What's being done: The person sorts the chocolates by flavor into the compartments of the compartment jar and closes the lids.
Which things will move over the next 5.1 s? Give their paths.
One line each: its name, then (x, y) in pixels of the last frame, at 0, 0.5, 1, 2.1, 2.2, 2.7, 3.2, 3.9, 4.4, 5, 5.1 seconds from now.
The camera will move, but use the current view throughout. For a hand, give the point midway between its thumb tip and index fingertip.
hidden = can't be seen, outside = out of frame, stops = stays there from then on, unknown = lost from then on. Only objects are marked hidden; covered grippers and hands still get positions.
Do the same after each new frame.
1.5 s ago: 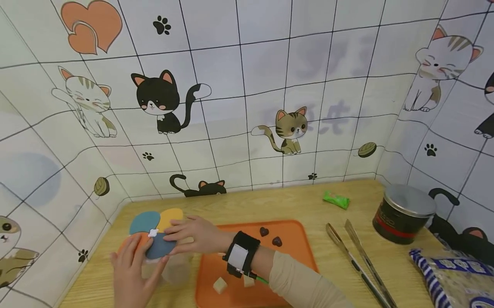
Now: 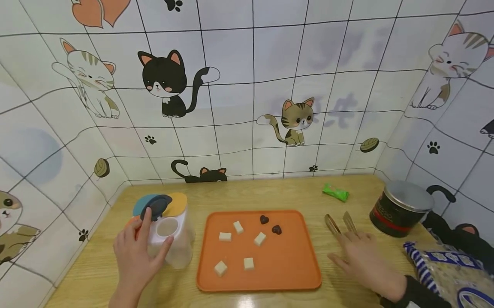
metal tongs: (357, 251) (358, 254) (348, 238) (308, 245) (308, 245) (309, 243) (300, 233) (209, 227) (209, 227) (283, 222) (288, 227)
dark heart-shaped chocolate: (276, 229) (276, 229) (276, 229) (276, 229) (276, 229) (278, 226) (266, 217) (166, 217) (179, 261) stops
right hand: (334, 251) (362, 269) (353, 242) (314, 250) (314, 250) (316, 247) (306, 239) (222, 234) (219, 232) (285, 223) (291, 228)

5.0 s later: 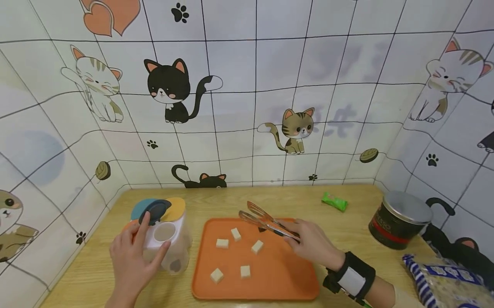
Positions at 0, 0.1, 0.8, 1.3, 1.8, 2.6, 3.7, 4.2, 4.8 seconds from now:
metal tongs: (281, 229) (286, 234) (292, 238) (294, 238) (279, 229) (200, 236) (293, 229) (365, 254) (366, 270)
dark heart-shaped chocolate: (262, 228) (262, 228) (262, 228) (266, 223) (248, 213) (159, 223) (182, 257) stops
right hand: (283, 231) (289, 235) (296, 241) (299, 242) (283, 233) (210, 240) (298, 235) (370, 259) (367, 273)

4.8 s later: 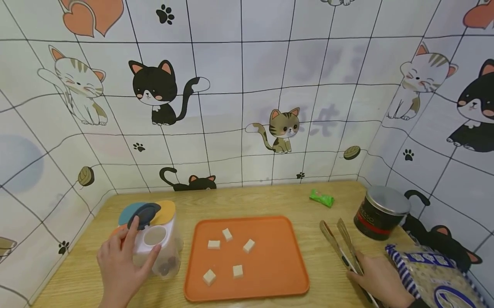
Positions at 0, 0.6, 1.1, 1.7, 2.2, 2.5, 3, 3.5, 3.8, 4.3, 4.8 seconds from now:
clear compartment jar with colored lids: (150, 240) (150, 239) (150, 240) (150, 237) (150, 235) (150, 235) (149, 236) (151, 237) (152, 237) (154, 236) (160, 238)
left hand: (150, 233) (150, 234) (148, 235) (153, 233) (156, 232) (158, 234) (159, 237) (165, 234) (164, 237) (148, 240) (139, 234)
right hand: (353, 265) (343, 247) (257, 220) (171, 223) (161, 227) (161, 227) (161, 227) (157, 214) (159, 214) (166, 227) (165, 248)

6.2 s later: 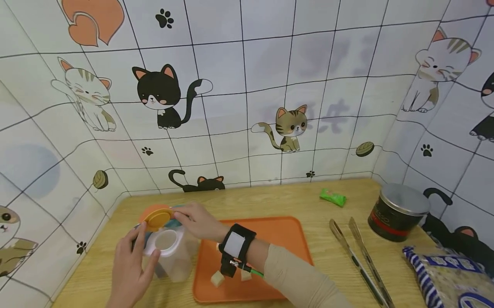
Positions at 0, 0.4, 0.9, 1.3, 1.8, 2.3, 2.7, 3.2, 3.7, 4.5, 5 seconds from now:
metal tongs: (363, 261) (363, 261) (363, 261) (363, 263) (362, 262) (341, 243) (297, 264) (284, 284) (283, 284) (252, 250) (206, 241)
white chocolate block: (246, 275) (246, 275) (246, 275) (246, 275) (246, 275) (246, 275) (246, 275) (246, 275) (243, 273) (212, 238) (164, 232)
right hand: (174, 215) (234, 245) (359, 270) (370, 273) (364, 266) (343, 247) (306, 267) (289, 287) (287, 291) (259, 255) (215, 245)

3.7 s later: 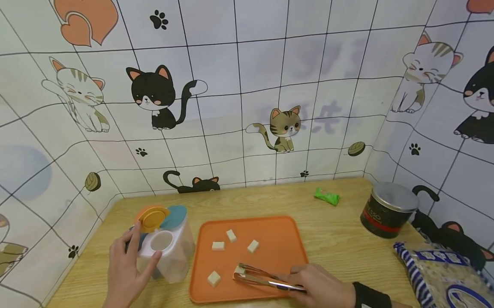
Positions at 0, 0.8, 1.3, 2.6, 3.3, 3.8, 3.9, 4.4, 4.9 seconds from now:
metal tongs: (279, 281) (249, 248) (202, 240) (245, 274) (246, 280) (246, 280) (246, 280) (243, 271) (228, 239)
white chocolate block: (240, 271) (208, 237) (159, 232) (178, 265) stops
white chocolate block: (214, 278) (214, 278) (214, 278) (214, 278) (214, 278) (214, 273) (214, 272) (209, 263) (192, 227)
right hand: (284, 288) (256, 254) (212, 245) (247, 275) (249, 283) (252, 285) (252, 285) (248, 276) (236, 246)

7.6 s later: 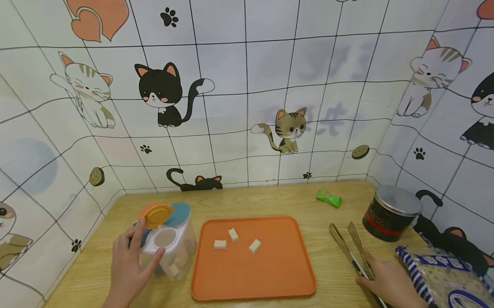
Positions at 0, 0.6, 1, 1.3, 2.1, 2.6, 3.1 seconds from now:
right hand: (362, 269) (356, 249) (312, 233) (248, 229) (169, 237) (167, 239) (168, 241)

